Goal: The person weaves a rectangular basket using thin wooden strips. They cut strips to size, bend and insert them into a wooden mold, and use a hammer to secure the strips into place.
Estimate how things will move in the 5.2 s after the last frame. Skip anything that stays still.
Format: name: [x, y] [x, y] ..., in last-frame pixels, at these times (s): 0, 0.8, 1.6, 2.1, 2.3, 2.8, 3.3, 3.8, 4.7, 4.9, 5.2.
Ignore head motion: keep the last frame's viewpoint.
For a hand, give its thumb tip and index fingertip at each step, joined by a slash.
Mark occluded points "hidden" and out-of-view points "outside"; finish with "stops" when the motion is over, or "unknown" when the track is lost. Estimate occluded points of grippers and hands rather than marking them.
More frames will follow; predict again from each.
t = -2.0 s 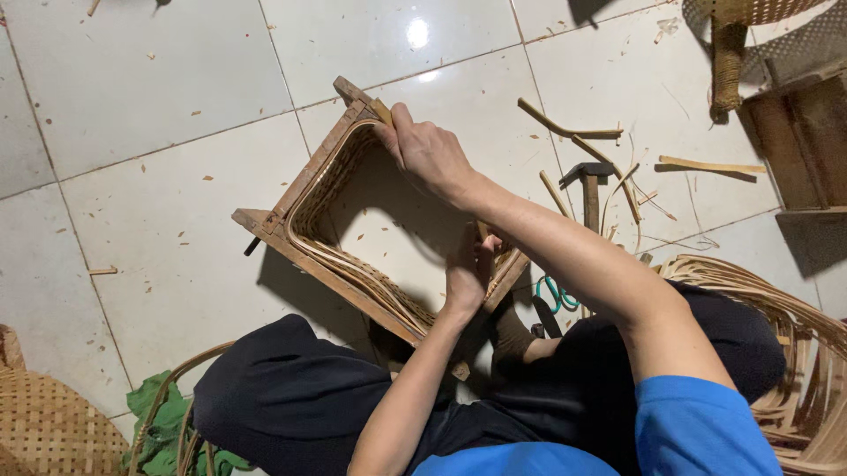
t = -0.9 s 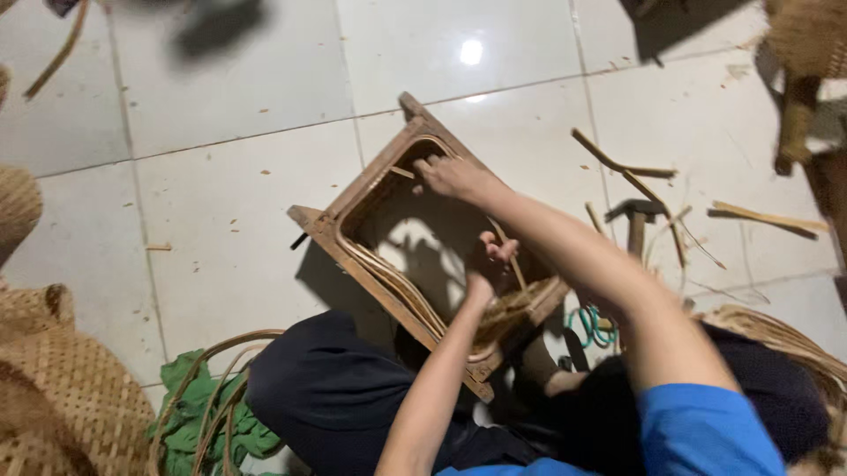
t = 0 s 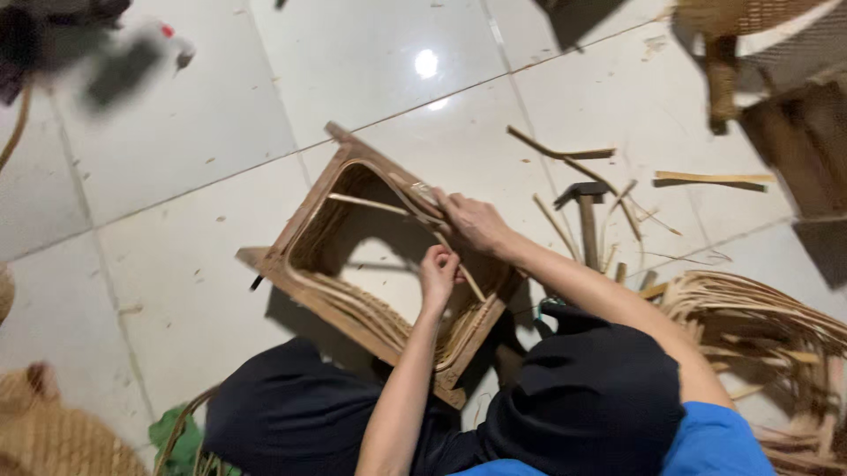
wooden mold with woven basket: [384, 262] [373, 276] [391, 261] [391, 261] [391, 261] [391, 261] [391, 261] [391, 261] [389, 234] [384, 237] [376, 275]
long pale bamboo strip: [557, 229] [573, 262] [382, 277] [384, 294] [381, 293] [385, 286] [393, 272] [392, 268] [406, 214] stops
left hand: [457, 246]/[453, 244] [429, 366]/[432, 352] [437, 326]/[442, 314] [426, 329]/[431, 323] [424, 326]/[426, 320] [424, 317]/[418, 304] [419, 295]/[415, 286] [421, 271]/[421, 266] outside outside [384, 410]/[395, 334]
right hand: [442, 228]/[437, 188] [560, 266]/[566, 248] [352, 274]/[358, 273] [336, 256]/[344, 239] [322, 254]/[334, 241] [316, 247]/[339, 242] [324, 239]/[344, 237] [334, 250]/[341, 228] [468, 324]/[435, 306] [499, 287]/[470, 255] [700, 229]/[699, 197]

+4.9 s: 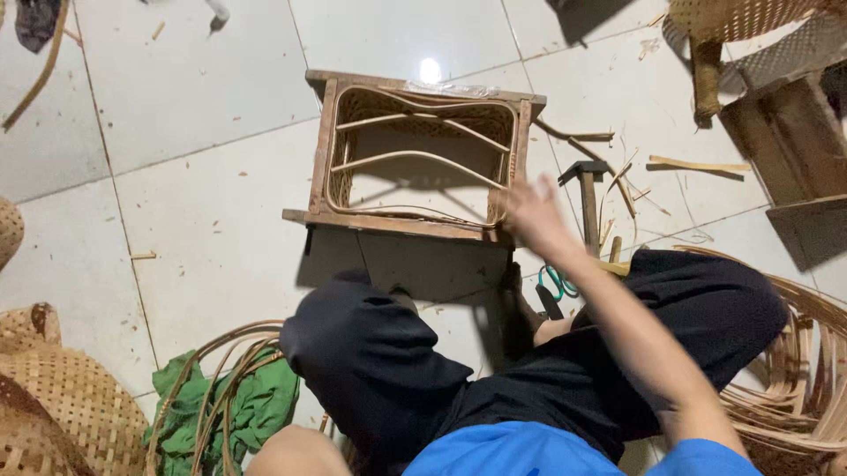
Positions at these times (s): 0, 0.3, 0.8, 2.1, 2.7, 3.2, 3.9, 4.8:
wooden mold with woven basket: [420, 159] [440, 137] [423, 151] [434, 173] [436, 170] [436, 168] [443, 160] [447, 155]
hammer with wooden handle: [588, 204] [588, 204] [587, 184] [564, 189] [570, 195] [566, 239] [442, 107] [397, 191]
left hand: outside [438, 256]/[451, 192] [423, 236]/[431, 196] [467, 254]/[463, 214] [468, 253]/[465, 215] [469, 252]/[464, 216] [472, 242]/[465, 208] [463, 221]/[469, 204]
right hand: [513, 223]/[489, 192] [698, 146]/[697, 121] [568, 194]/[587, 175] [560, 196]/[561, 182] [569, 205]/[571, 191] [566, 244]/[569, 222] [451, 118]/[442, 101] [406, 197]/[377, 181]

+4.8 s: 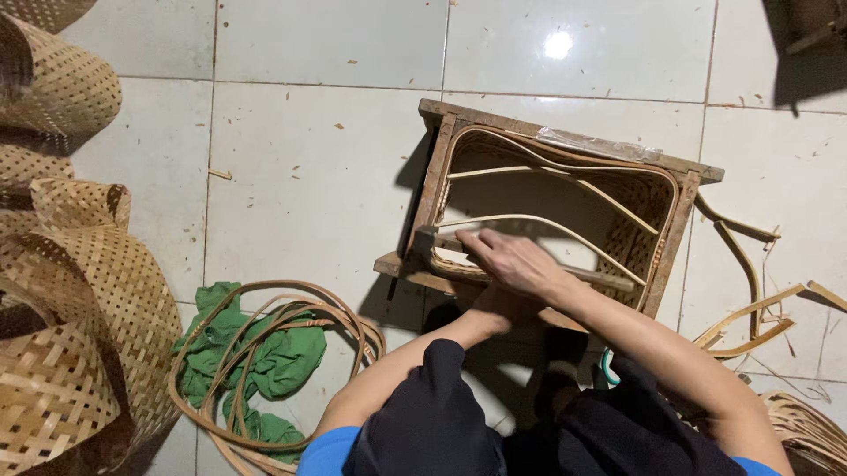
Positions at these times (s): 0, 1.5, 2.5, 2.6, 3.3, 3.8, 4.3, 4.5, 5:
wooden mold with woven basket: [553, 218] [548, 240] stops
hammer with wooden handle: [479, 246] [692, 298] stops
curved bamboo strip: [749, 268] [749, 268] [749, 268] [749, 268] [749, 268] [755, 291] [716, 284] [634, 280] [622, 278]
left hand: [538, 299]/[553, 281] [543, 313]/[542, 305] [533, 343]/[543, 308] [535, 343]/[543, 307] [532, 344]/[540, 315] [541, 352]/[544, 320] [543, 350]/[546, 320] [544, 351]/[547, 319] [547, 352]/[551, 315]
right hand: [486, 256]/[461, 229] [587, 335]/[587, 326] [574, 337]/[574, 329] [577, 337]/[577, 328] [571, 352]/[563, 325] [721, 260]/[738, 248] [776, 207]/[746, 205] [666, 198]/[645, 201] [641, 198]/[625, 210]

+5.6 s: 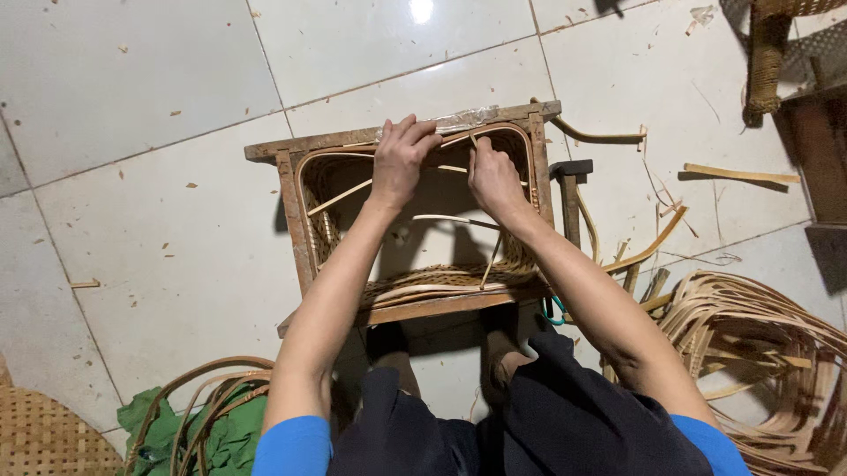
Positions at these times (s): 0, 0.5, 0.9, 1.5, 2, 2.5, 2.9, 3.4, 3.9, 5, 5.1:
curved yellow bamboo strip: [650, 250] [650, 250] [650, 250] [650, 250] [650, 250] [650, 250] [650, 250] [650, 250] [635, 244] [473, 246] [472, 243]
left hand: [425, 143]/[438, 135] [432, 150]/[430, 136] [431, 149]/[428, 141] [432, 171]/[437, 150] [436, 317]/[420, 282] [435, 318]/[421, 290] [426, 331]/[419, 299] [429, 349]/[422, 316] [443, 339]/[435, 309] [445, 333]/[432, 306] [452, 314]/[437, 277]
right hand: [472, 145]/[478, 152] [482, 153]/[474, 160] [482, 154]/[474, 163] [469, 152]/[473, 153] [452, 309]/[441, 283] [464, 303]/[443, 285] [443, 309]/[442, 302] [566, 246]/[560, 242] [608, 234]/[601, 223] [452, 179]/[450, 167] [448, 177]/[453, 174]

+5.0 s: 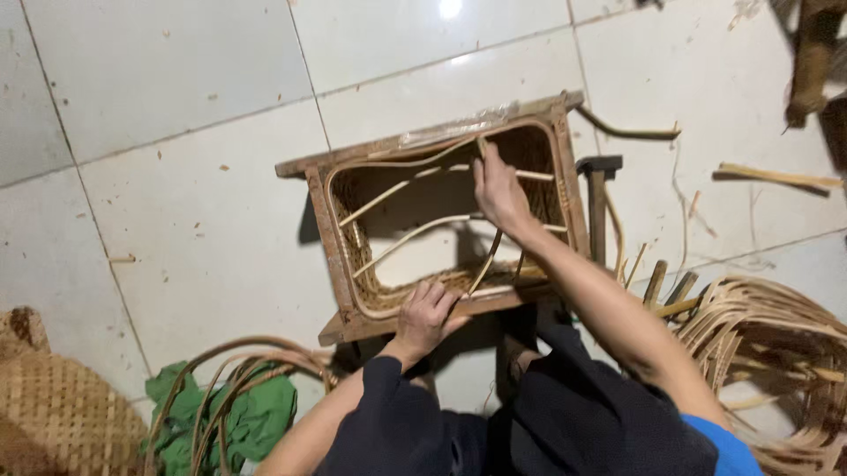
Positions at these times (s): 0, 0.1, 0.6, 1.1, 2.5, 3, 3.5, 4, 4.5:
curved yellow bamboo strip: [499, 231] [499, 228] [498, 219] [490, 220] [484, 209] stops
dark bent bamboo strip: [621, 132] [621, 132] [621, 132] [621, 132] [615, 129] [726, 113] [470, 183] [464, 226] [465, 225]
left hand: [467, 319]/[455, 291] [474, 300]/[460, 263] [437, 159]/[433, 143] [434, 151]/[430, 140] [441, 320]/[432, 293] [443, 321]/[431, 295] [444, 320]/[431, 296] [443, 320]/[431, 294] [411, 159]/[405, 138]
right hand: [480, 163]/[479, 150] [476, 160]/[482, 158] [477, 169]/[475, 162] [473, 167]/[473, 165] [659, 131]/[659, 103] [736, 93]/[730, 90] [469, 108]/[443, 121] [438, 150]/[440, 162] [433, 159]/[444, 156]

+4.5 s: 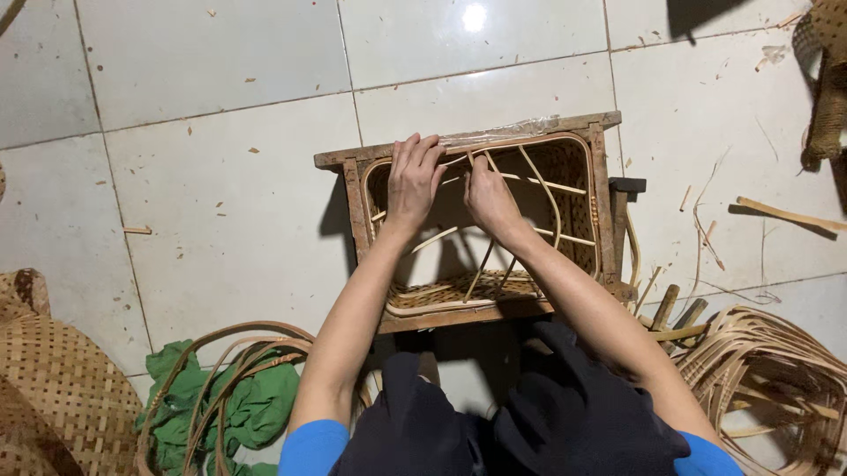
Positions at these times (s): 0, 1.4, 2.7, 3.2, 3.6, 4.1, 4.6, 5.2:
dark bent bamboo strip: [494, 238] [488, 235] [486, 218] stops
left hand: [444, 167]/[441, 147] [442, 148]/[445, 139] [421, 160]/[423, 146] [428, 168]/[420, 153] stops
right hand: [466, 169]/[476, 168] [462, 172]/[464, 167] [402, 214]/[405, 200] [384, 234]/[392, 222] [456, 311]/[454, 283] [463, 309]/[436, 292] [376, 223]/[375, 211] [378, 237]/[390, 217]

